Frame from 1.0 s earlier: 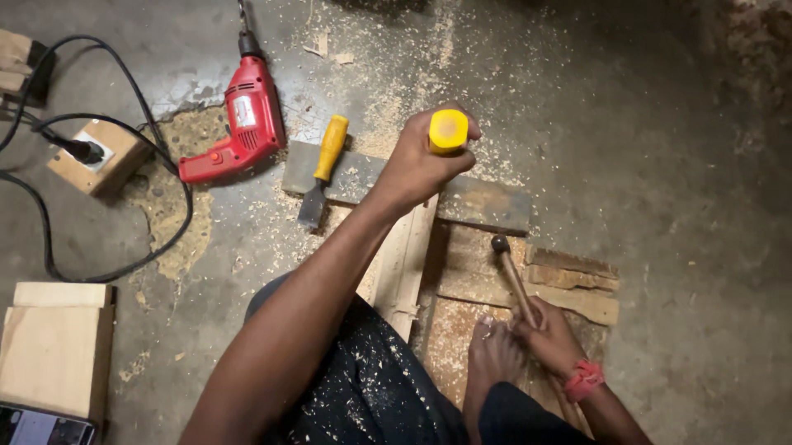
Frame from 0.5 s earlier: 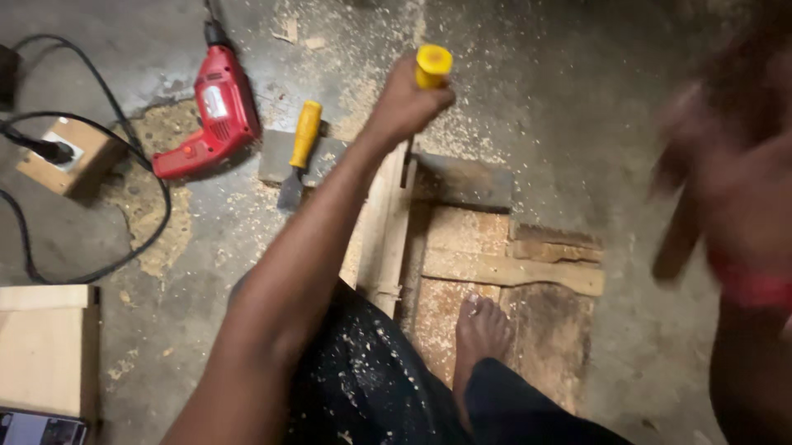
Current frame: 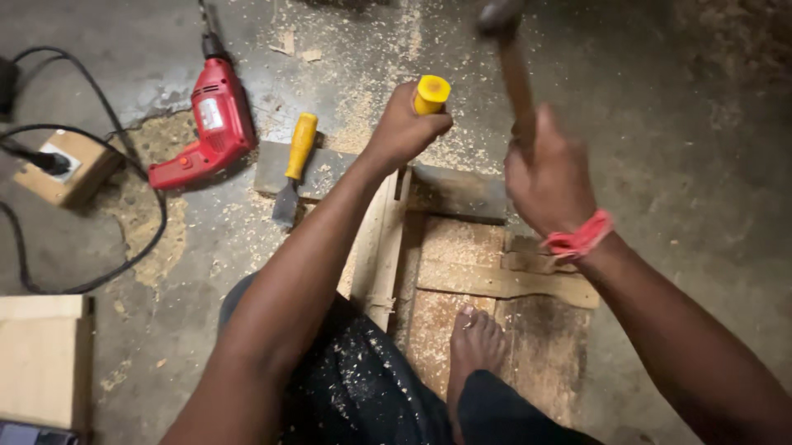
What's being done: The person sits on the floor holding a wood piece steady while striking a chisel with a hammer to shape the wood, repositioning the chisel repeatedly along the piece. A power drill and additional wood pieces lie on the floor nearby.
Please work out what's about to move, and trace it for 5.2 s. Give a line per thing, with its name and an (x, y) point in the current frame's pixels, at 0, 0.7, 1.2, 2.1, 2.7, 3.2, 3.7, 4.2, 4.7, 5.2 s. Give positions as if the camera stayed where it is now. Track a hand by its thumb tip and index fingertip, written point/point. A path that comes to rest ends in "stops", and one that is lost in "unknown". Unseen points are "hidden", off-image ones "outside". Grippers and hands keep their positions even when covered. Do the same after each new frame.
yellow-handled narrow chisel: (428, 101) (399, 104) (423, 98) (419, 120) (425, 102) (425, 110) (415, 116) (425, 178) (422, 122) (427, 125)
wooden-handled hammer: (521, 99) (517, 280) (545, 209) (498, 110) (520, 203) (613, 147) (493, 148) (478, 170) (563, 196) (603, 127)
left hand: (450, 126)/(444, 118) (431, 99)/(423, 109) (448, 114)/(439, 116) (445, 138)/(434, 132) (453, 107)/(441, 109) (454, 121)/(442, 115) (441, 130)/(437, 121) (453, 167)/(446, 151) (448, 134)/(442, 128) (448, 145)/(443, 135)
right hand: (514, 148)/(518, 136) (513, 295)/(512, 277) (530, 230)/(532, 223) (521, 156)/(525, 127) (506, 234)/(512, 228) (584, 199)/(593, 189) (496, 181)/(504, 170) (491, 198)/(504, 190) (537, 222)/(544, 215) (539, 167)/(551, 159)

